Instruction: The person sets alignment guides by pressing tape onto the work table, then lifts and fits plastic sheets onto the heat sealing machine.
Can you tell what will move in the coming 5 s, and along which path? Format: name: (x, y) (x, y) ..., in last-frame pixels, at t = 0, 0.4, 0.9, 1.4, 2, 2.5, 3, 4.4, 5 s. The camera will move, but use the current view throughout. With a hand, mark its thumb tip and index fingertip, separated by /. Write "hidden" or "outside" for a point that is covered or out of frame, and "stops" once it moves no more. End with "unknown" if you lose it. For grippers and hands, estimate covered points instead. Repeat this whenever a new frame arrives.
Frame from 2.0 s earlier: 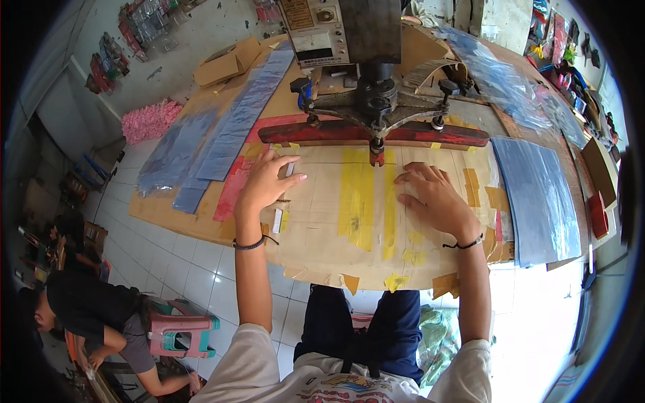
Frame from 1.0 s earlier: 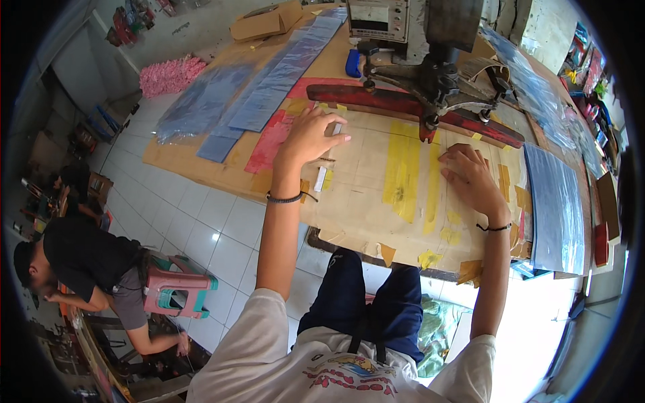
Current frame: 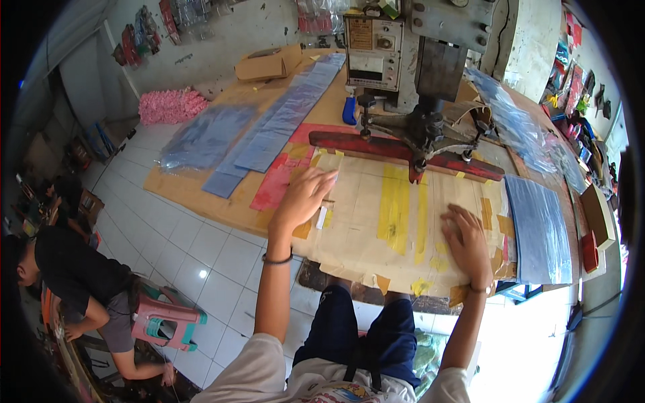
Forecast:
clear plastic sheet: (403, 210) (403, 210) (403, 210) (403, 210) (403, 210) (403, 210) (403, 210) (404, 243) (402, 248)
left hand: (337, 188)/(338, 172) (330, 188)/(334, 177) (325, 188)/(325, 186) (325, 190)/(325, 188) (326, 190)/(325, 189) (327, 189)/(325, 188) (328, 190)/(326, 188) (327, 188)/(326, 187) (404, 237)/(410, 211)
right hand: (447, 230)/(446, 218) (455, 233)/(455, 227) (454, 234)/(454, 228) unknown

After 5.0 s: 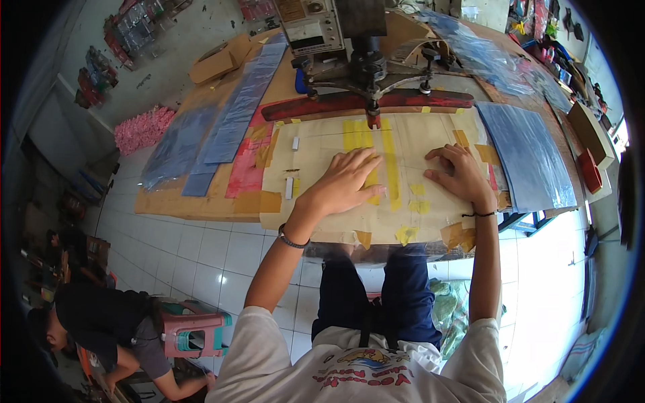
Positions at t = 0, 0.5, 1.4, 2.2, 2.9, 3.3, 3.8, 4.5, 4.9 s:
clear plastic sheet: (381, 199) (387, 205) (393, 202) (392, 201) (394, 177) (393, 163) (410, 142) (455, 160) (458, 160)
left hand: (379, 188)/(378, 161) (386, 205)/(387, 176) (373, 193)/(365, 177) (329, 153)/(331, 154) (330, 121)/(325, 127) (331, 115)/(323, 121) (340, 105)/(333, 115) (416, 124)/(409, 123) (417, 126)/(410, 123)
right hand: (432, 175)/(435, 162) (429, 183)/(432, 166) (427, 183)/(432, 171) (455, 147)/(458, 140) (447, 121)/(451, 119) (453, 113)/(457, 113) (470, 101)/(470, 103) (487, 121)/(488, 121) (499, 116)/(502, 117)

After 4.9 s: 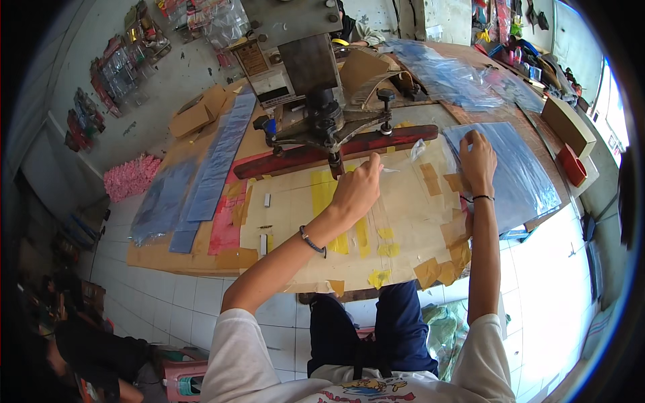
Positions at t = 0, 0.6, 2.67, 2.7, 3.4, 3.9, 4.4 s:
clear plastic sheet: (428, 193) (427, 175) (313, 88) (313, 87) (315, 85) (315, 87) (308, 88)
left hand: (382, 168)/(374, 167) (373, 139)/(370, 140) (220, 59)/(224, 64) (219, 59)/(224, 63) (218, 55)/(224, 61) (220, 59)/(225, 66) (216, 61)/(220, 67)
right hand: (467, 139)/(470, 140) (479, 128)/(482, 129) (406, 17)/(403, 23) (406, 16)/(402, 21) (406, 15)/(403, 20) (404, 18)/(400, 23) (398, 19)/(396, 25)

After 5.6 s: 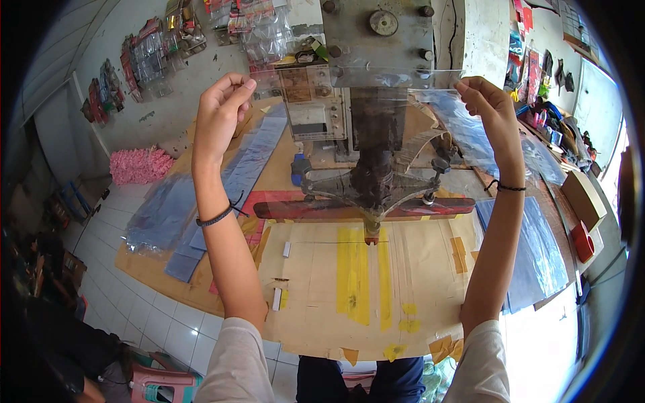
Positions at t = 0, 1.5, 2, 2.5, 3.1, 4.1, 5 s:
clear plastic sheet: (355, 143) (332, 145) (333, 145) (403, 141) (417, 140) (430, 142) (426, 143)
left hand: (252, 80)/(256, 88) (228, 83)/(231, 90) (229, 84)/(232, 90) (309, 74)/(310, 80) (332, 73)/(326, 83) (342, 77)/(331, 88) (337, 80)/(331, 91)
right hand: (463, 88)/(456, 91) (438, 88)/(433, 90) (438, 87)/(434, 87) (500, 84)/(494, 83) (511, 86)/(508, 86) (525, 89)/(516, 87) (522, 98)/(514, 104)

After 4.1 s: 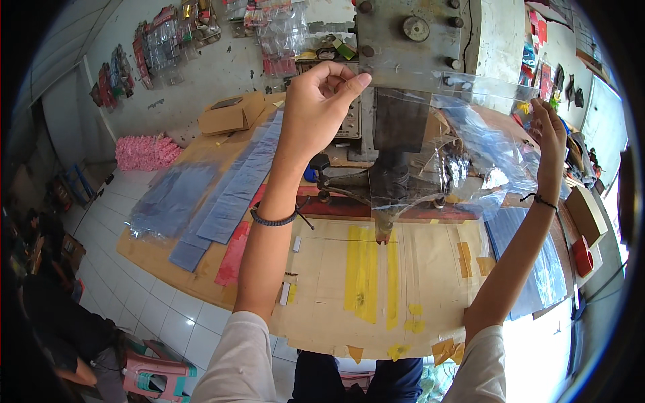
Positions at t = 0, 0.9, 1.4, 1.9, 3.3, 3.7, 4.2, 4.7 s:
clear plastic sheet: (445, 146) (441, 147) (441, 146) (453, 149) (525, 153) (526, 153) (517, 150) (483, 186)
left hand: (368, 76)/(355, 86) (362, 78)/(355, 89) (366, 79)/(356, 89) (376, 85)/(357, 83) (368, 77)/(364, 64) (370, 71)/(364, 60) (359, 67)/(362, 54) (508, 230)/(474, 158)
right hand: (537, 102)/(529, 100) (534, 111)/(526, 116) (533, 111)/(525, 114) (541, 110)/(533, 107) (551, 106)/(541, 98) (554, 107)/(545, 98) (545, 101)/(536, 93) (470, 128)/(470, 123)

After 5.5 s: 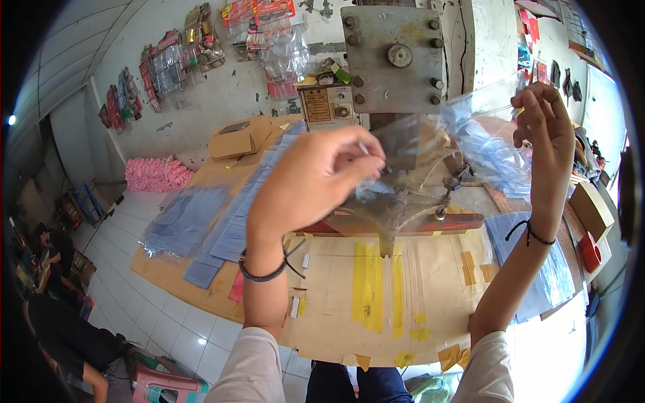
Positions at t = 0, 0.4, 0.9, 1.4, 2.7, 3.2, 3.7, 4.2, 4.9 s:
clear plastic sheet: (443, 176) (390, 202) (386, 243) (383, 245) (432, 247) (435, 296) (449, 285) (437, 289) (435, 290)
left hand: (377, 164)/(373, 159) (300, 132)/(300, 138) (320, 178)/(324, 182) (317, 182)/(313, 185) (342, 223)/(333, 243) (398, 270)/(381, 261) (447, 301)/(457, 265) (442, 277)/(436, 237) unknown
right hand: (527, 95)/(520, 91) (501, 130)/(499, 106) (465, 191)/(461, 184) (456, 196)/(456, 191) (502, 132)/(497, 144) (480, 242)/(476, 240) (491, 231)/(490, 230) (493, 225)/(493, 224) (495, 221)/(494, 220)

